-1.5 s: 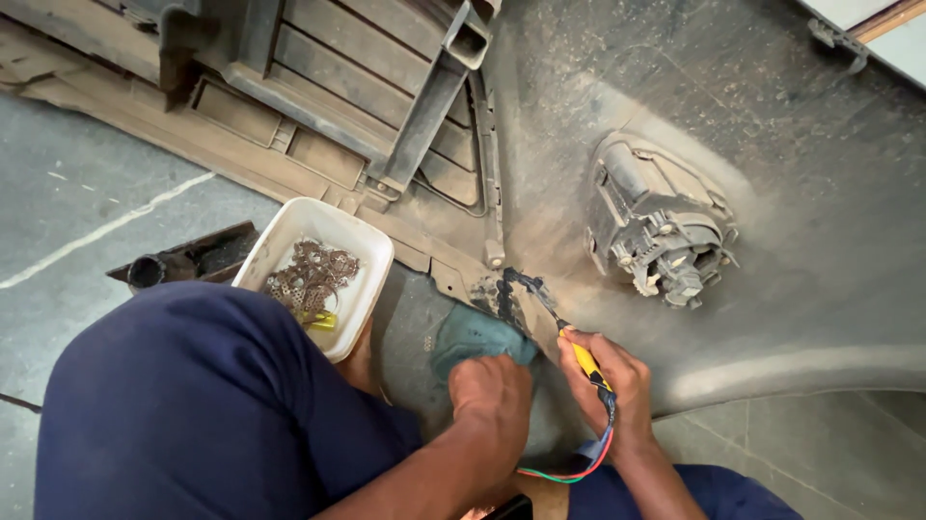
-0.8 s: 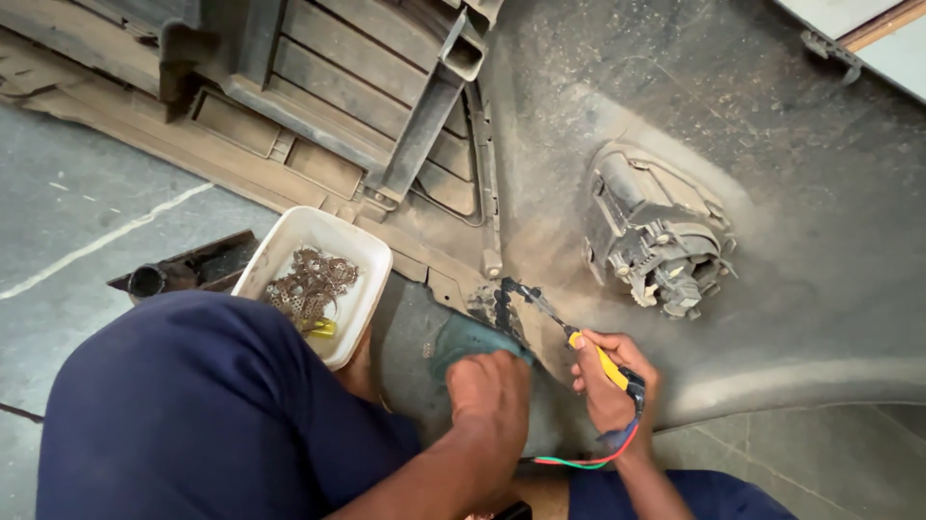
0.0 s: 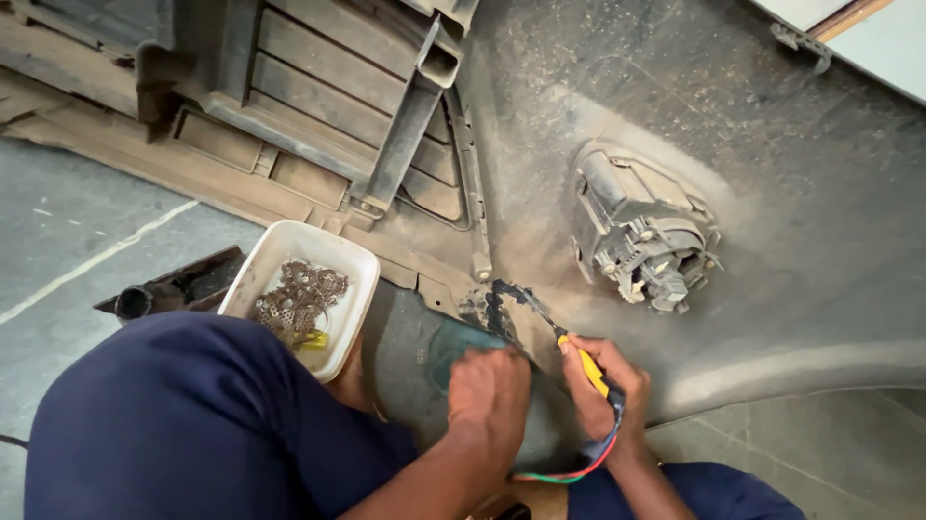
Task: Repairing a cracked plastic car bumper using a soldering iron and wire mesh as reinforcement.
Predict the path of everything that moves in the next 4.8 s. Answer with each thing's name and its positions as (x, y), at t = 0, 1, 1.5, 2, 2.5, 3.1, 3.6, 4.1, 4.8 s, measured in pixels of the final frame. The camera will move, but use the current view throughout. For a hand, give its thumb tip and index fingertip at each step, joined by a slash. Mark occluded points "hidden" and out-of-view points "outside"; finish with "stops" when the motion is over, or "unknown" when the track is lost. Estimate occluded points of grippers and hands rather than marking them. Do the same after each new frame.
yellow-handled soldering iron: (584, 363) (585, 357) (569, 363) (583, 363) (567, 369) (596, 366) (614, 380) (669, 415) (660, 394)
teal cloth rag: (460, 350) (505, 370) (498, 364) (500, 365) (504, 364) (512, 356) stops
left hand: (504, 378)/(505, 376) (462, 326)/(462, 323) (483, 325)/(464, 315) (472, 319)/(463, 293) (500, 320)/(483, 303) (509, 297)/(520, 279) (532, 297)/(526, 281) (527, 287)/(513, 267) (520, 286)/(511, 262)
right hand: (566, 353)/(569, 341) (569, 347)/(570, 338) (555, 351)/(558, 342) (565, 352)/(569, 342) (554, 359)/(559, 347) (578, 355)/(585, 345) (599, 380)/(607, 362) (647, 402)/(659, 391) (642, 376)/(645, 368)

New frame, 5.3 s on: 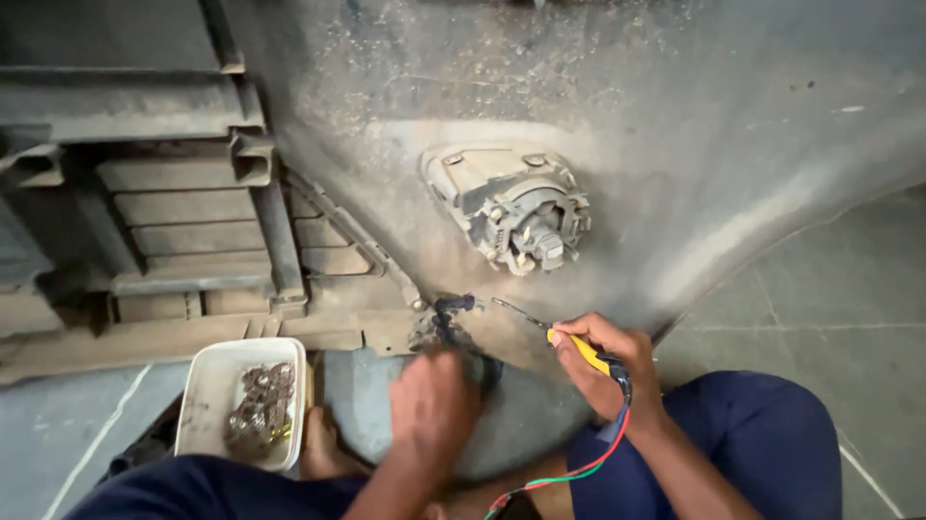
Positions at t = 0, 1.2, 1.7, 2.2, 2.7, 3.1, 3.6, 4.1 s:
yellow-handled soldering iron: (579, 347) (534, 327) (532, 318) (541, 315) (553, 319) (553, 315) (566, 318) (557, 316)
teal cloth rag: (485, 371) (446, 367) stops
left hand: (460, 381)/(456, 373) (504, 430)/(506, 417) (503, 429)/(504, 410) (502, 434)/(506, 414) (499, 444)/(503, 416) (506, 443)/(503, 413) (499, 447)/(502, 420) (508, 449)/(502, 416)
right hand: (558, 337)/(558, 330) (517, 324)/(519, 317) (510, 312)/(514, 312) (521, 308)/(525, 309) (534, 313)/(536, 310) stops

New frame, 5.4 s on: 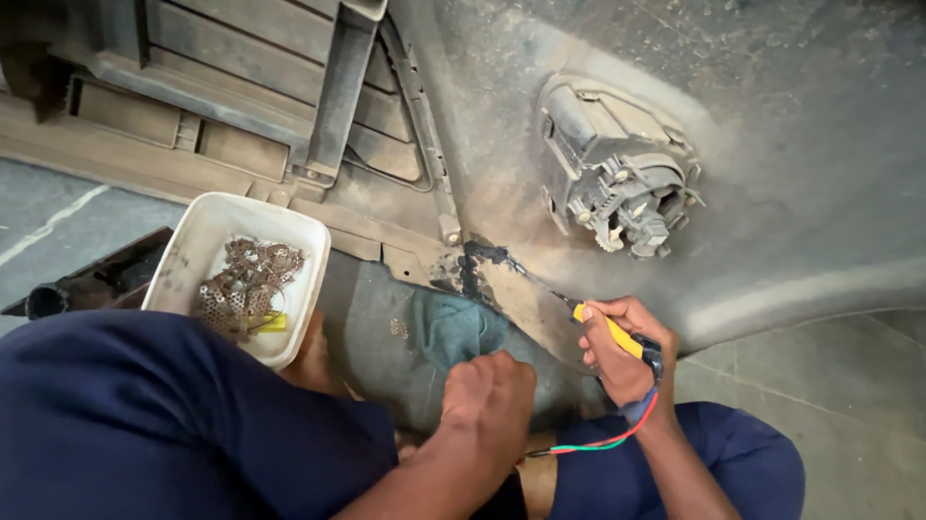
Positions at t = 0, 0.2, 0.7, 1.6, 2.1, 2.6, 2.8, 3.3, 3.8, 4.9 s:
yellow-handled soldering iron: (608, 328) (604, 327) (597, 327) (614, 342) (595, 344) (579, 352) (582, 348) (608, 345) (604, 341) (586, 337)
teal cloth rag: (457, 328) (457, 328) (472, 336) (621, 363) stops
small wire mesh piece: (398, 326) (398, 326) (398, 326) hidden hidden hidden hidden (522, 267) (519, 265) (511, 267)
left hand: (514, 443)/(512, 399) (512, 444)/(512, 402) (515, 414)/(520, 406) (396, 347)/(383, 329) (389, 340)/(386, 333) (463, 283)/(472, 271) (476, 273)/(482, 263) (509, 267)/(508, 240) (512, 266)/(506, 238) (504, 263)/(500, 235)
right hand: (588, 315)/(585, 311) (585, 313)/(583, 308) (579, 318)/(578, 311) (598, 329)/(596, 326) (578, 334)/(581, 328) (563, 345)/(575, 338) (566, 341)/(580, 340) (590, 335)/(602, 325) (586, 330)/(596, 320) (568, 327)/(579, 316)

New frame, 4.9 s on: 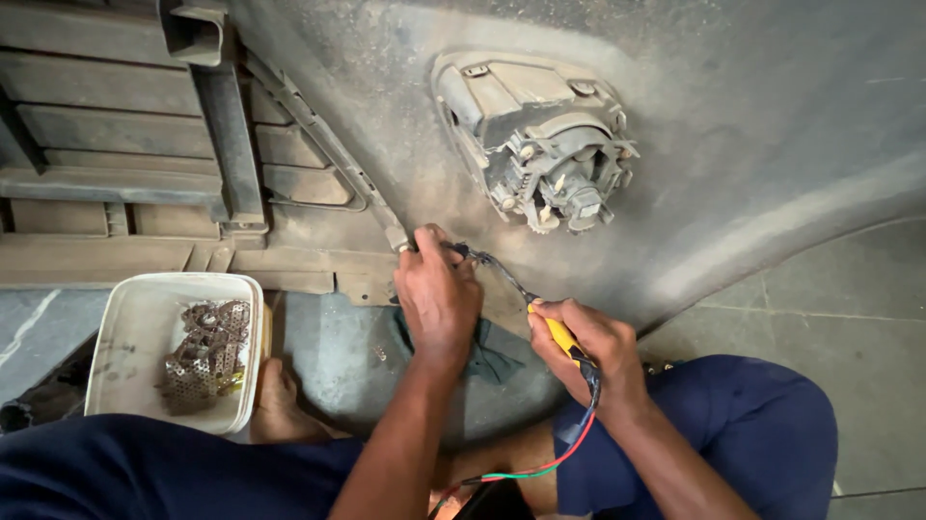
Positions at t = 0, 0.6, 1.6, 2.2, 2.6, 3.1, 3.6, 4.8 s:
yellow-handled soldering iron: (554, 329) (550, 334) (548, 334) (537, 348) (530, 356) (530, 360) (529, 359) (470, 277)
left hand: (460, 263)/(443, 237) (438, 282)/(422, 292) (433, 297)/(445, 289) (439, 272)/(456, 259) (439, 266)/(464, 256) (431, 263)/(465, 253) (425, 266)/(464, 253) (405, 264)/(451, 239)
right hand: (533, 322)/(542, 308) (534, 324)/(548, 323) (527, 327)/(537, 316) (515, 337)/(526, 326) (512, 342)/(522, 333) (511, 345)/(524, 339) (509, 346)/(525, 344) (451, 299)/(454, 273)

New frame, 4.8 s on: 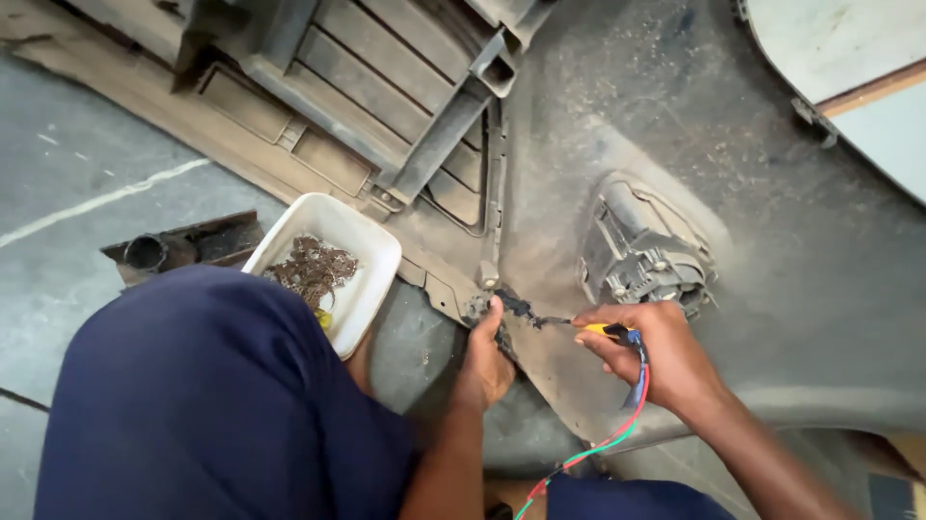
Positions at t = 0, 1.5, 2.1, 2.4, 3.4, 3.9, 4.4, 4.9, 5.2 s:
yellow-handled soldering iron: (598, 329) (580, 314) (592, 310) stops
right hand: (578, 338)/(579, 321) (570, 329)/(584, 309) (583, 311)/(607, 303) stops

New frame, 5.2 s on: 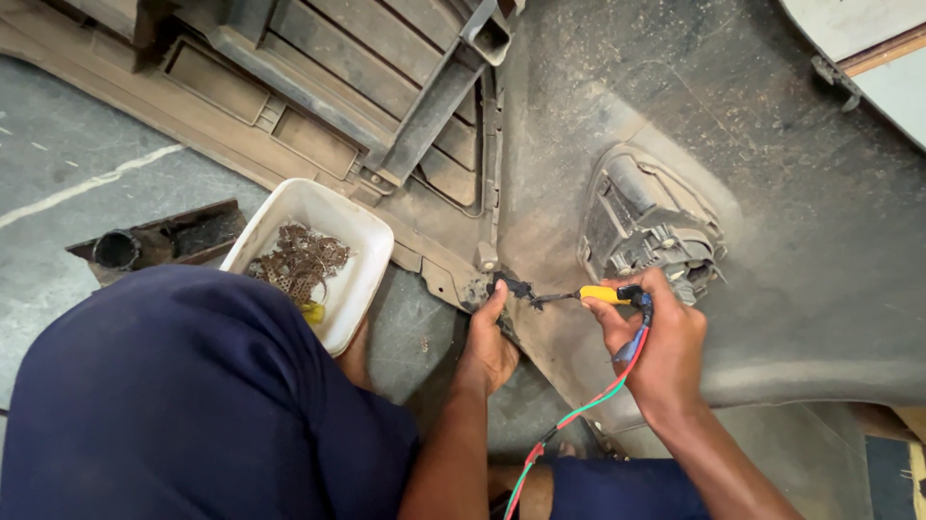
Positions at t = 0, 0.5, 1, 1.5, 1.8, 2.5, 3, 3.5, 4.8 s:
yellow-handled soldering iron: (598, 295) (599, 295) (600, 295) (600, 294) (603, 294) (612, 296) (605, 300) (607, 299) (617, 298)
left hand: (500, 282)/(532, 281) (500, 282)/(531, 280) (501, 282)/(533, 281) (501, 282)/(533, 283) (501, 283)/(533, 284) (501, 287)/(535, 289) (499, 286)/(533, 290) (497, 285)/(535, 291) (502, 295)/(518, 304)
right hand: (590, 299)/(612, 289) (590, 298)/(611, 288) (591, 299)/(612, 289) (593, 298)/(614, 289) (594, 298)/(616, 289) (603, 299)/(625, 290) (597, 304)/(621, 300) (597, 303)/(624, 293) (607, 301)/(636, 294)

